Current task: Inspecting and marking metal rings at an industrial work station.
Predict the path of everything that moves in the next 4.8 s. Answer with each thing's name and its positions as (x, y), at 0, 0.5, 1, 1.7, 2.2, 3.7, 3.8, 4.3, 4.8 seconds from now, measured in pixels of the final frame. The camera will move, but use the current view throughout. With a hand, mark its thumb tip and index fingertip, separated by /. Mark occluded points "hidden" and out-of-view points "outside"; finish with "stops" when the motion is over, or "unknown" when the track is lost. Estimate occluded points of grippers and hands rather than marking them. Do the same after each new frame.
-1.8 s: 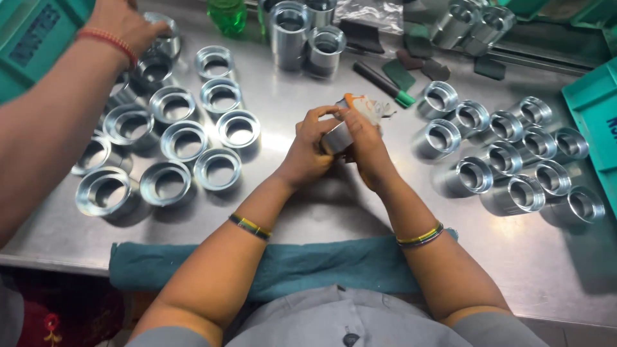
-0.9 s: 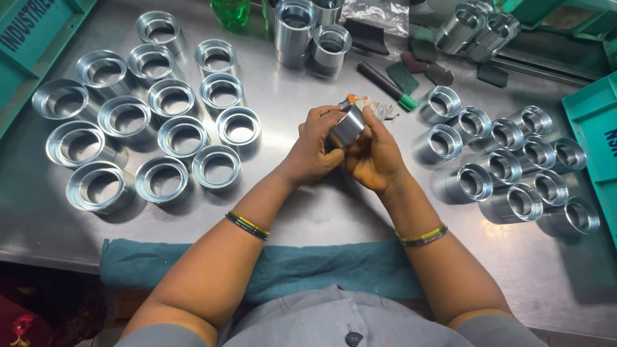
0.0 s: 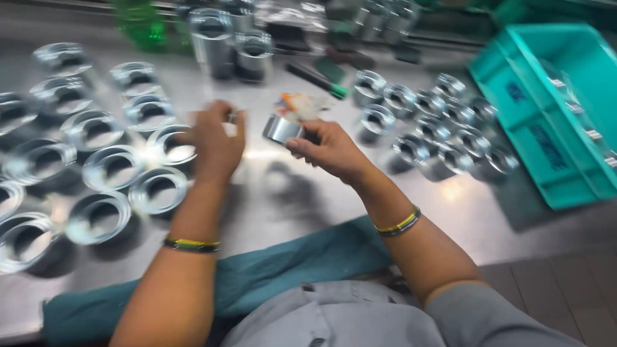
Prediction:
shiny steel ring: (283, 130) (448, 93) (451, 109) stops
shiny steel ring: (174, 147) (233, 133) (218, 125) (239, 120) (241, 126) (220, 123) stops
left hand: (242, 114)/(233, 115) (256, 137)/(237, 114) (239, 129)/(226, 128) (254, 147)/(242, 114) (252, 153)/(246, 116) (205, 111)/(226, 115) (202, 114)/(229, 114) (196, 116)/(235, 122) (195, 110)/(237, 116)
right hand: (294, 141)/(291, 146) (428, 98)/(425, 86) (254, 122)/(250, 110) (239, 141)/(244, 101) (259, 107)/(239, 117) (248, 134)/(251, 99) (255, 122)/(250, 103) (259, 112)/(259, 117) (264, 109)/(263, 114)

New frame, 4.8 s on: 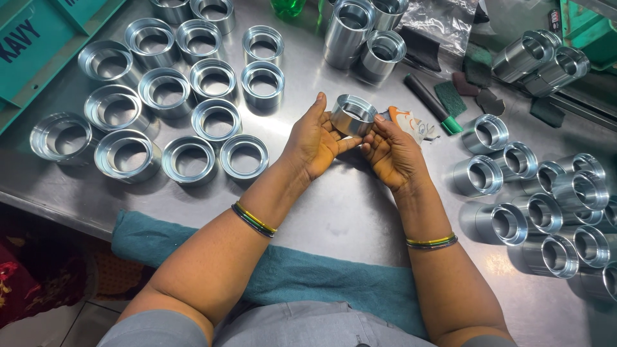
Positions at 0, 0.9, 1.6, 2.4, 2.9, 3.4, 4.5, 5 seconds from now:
shiny steel ring: (353, 115) (348, 129) (529, 145) (561, 163) stops
shiny steel ring: (262, 84) (262, 84) (280, 78) (374, 130) (377, 129) (374, 125) (352, 117) (373, 131)
left hand: (319, 95)/(349, 113) (307, 85)/(358, 104) (323, 110)/(284, 75) (355, 153)/(371, 117) (366, 152)/(370, 116) (362, 154)/(366, 116) (319, 99)/(340, 107) (344, 111)/(368, 118)
right hand: (380, 117)/(374, 120) (350, 128)/(357, 109) (492, 154)/(502, 148) (392, 108)/(361, 113) (366, 135)/(374, 106) (372, 128)/(372, 102) (352, 146)/(370, 104) (362, 162)/(362, 139)

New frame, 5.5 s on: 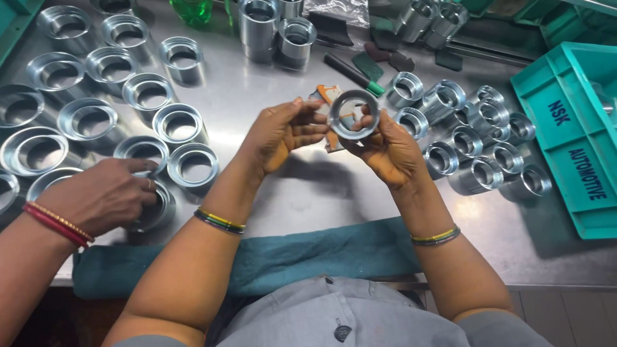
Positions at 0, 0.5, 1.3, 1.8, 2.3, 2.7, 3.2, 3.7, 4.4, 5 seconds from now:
shiny steel ring: (354, 115) (404, 120) (467, 130) (484, 131) stops
shiny steel ring: (178, 124) (226, 108) (264, 111) (290, 107) (295, 109) (289, 105) (274, 104) (264, 112) (415, 157) (410, 153)
shiny steel ring: (149, 94) (149, 94) (149, 94) (149, 94) (149, 94) (149, 94) (149, 94) (149, 94) (183, 88) (288, 106)
left hand: (297, 100)/(318, 105) (269, 124)/(234, 91) (262, 94)/(270, 99) (288, 137)/(295, 112) (291, 139)/(301, 109) (294, 133)/(296, 103) (246, 95)/(265, 103) (234, 97)/(272, 94) (234, 110)/(198, 89) (289, 135)/(285, 106)
right hand: (380, 112)/(364, 116) (422, 120)/(403, 119) (433, 113)/(438, 102) (288, 115)/(282, 97) (307, 89)/(286, 102) (296, 106)/(286, 96) (303, 104)/(290, 115) (282, 136)/(280, 102) (400, 168)/(401, 152) (303, 97)/(282, 102)

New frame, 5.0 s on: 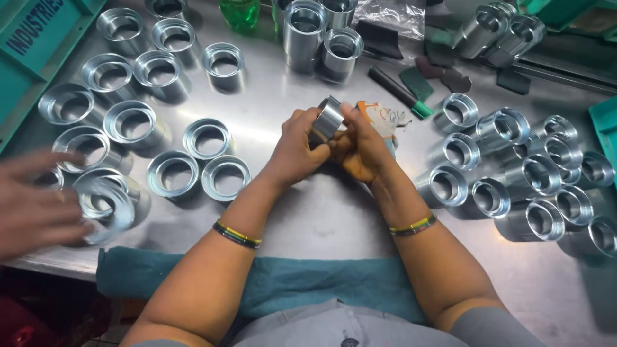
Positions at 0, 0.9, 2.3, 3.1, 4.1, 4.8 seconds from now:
shiny steel ring: (328, 120) (337, 114) (353, 131) (489, 150) stops
shiny steel ring: (206, 140) (206, 140) (206, 140) (310, 115) (340, 129) (316, 120)
left hand: (325, 145)/(326, 116) (328, 144)/(331, 114) (303, 100)/(336, 127) (315, 129)/(311, 111) (326, 156)/(334, 116) (287, 106)/(303, 113)
right hand: (345, 110)/(323, 111) (343, 117)/(332, 98) (334, 160)/(336, 129) (346, 110)/(332, 119) (354, 109)/(330, 120) (342, 124)/(327, 128)

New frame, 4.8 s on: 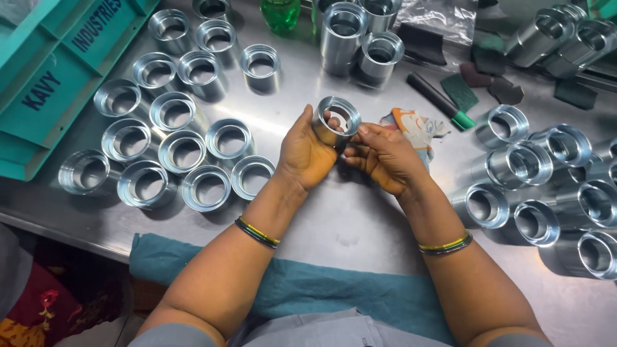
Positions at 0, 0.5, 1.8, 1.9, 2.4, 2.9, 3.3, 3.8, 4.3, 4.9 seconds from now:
shiny steel ring: (336, 120) (322, 125) (546, 258) stops
shiny steel ring: (229, 140) (229, 140) (328, 126) (326, 121) (370, 131) (365, 128) (363, 132) (356, 120) (351, 138) (460, 154)
shiny steel ring: hidden hidden (241, 97) (241, 97) (241, 97) (241, 97) (241, 97) (241, 97) (241, 97) (258, 101)
orange and white patterned rag: (415, 130) (415, 130) (407, 99) (405, 91) (412, 100) stops
left hand: (310, 105)/(326, 113) (296, 110)/(327, 111) (341, 149)/(332, 138) (343, 138)/(332, 131) (354, 156)/(366, 119) (356, 152)/(360, 116) (357, 158)/(364, 120) (327, 105)/(341, 113) (330, 110)/(364, 109) (305, 122)/(280, 103)
right hand: (365, 125)/(349, 129) (331, 161)/(329, 123) (392, 150)/(399, 138) (386, 138)/(397, 113) (389, 108)/(362, 116) (353, 132)/(366, 99) (383, 111)/(356, 117) (382, 126)/(366, 127) (354, 151)/(362, 108) (431, 154)/(442, 122)

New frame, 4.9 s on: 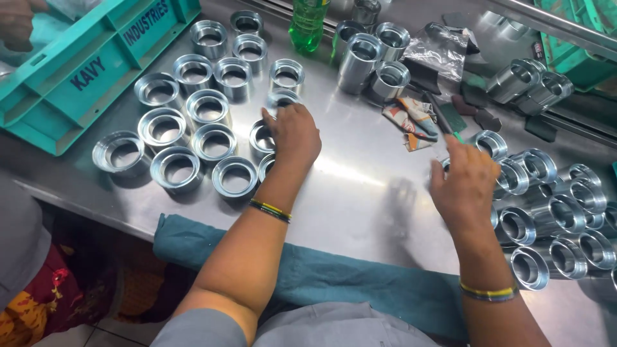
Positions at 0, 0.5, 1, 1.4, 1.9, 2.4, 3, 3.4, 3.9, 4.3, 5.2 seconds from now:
shiny steel ring: (283, 102) (382, 131) (399, 135) (400, 141) (368, 140) (374, 143) (494, 165) (485, 168) stops
shiny steel ring: hidden hidden hidden hidden (299, 99) (299, 99) (322, 114) (388, 131) (404, 138) (401, 138) (391, 138)
left hand: (315, 130)/(294, 109) (361, 158)/(364, 131) (367, 164)/(376, 135) (366, 161)/(375, 132) (340, 119)/(348, 133) (338, 109)/(373, 132) (332, 135)/(316, 121) (356, 149)/(361, 124) (371, 165)/(382, 133) (369, 166)/(381, 133) (352, 124)/(361, 134)
right hand: (431, 166)/(443, 138) (396, 125)/(362, 136) (394, 135)/(381, 124) (401, 128)/(375, 126) (375, 134)/(359, 139) (358, 165)/(365, 133) (464, 170)/(474, 147) (361, 147)/(387, 115) (386, 136)/(384, 121) (395, 135)/(381, 125) (364, 151)/(387, 119)

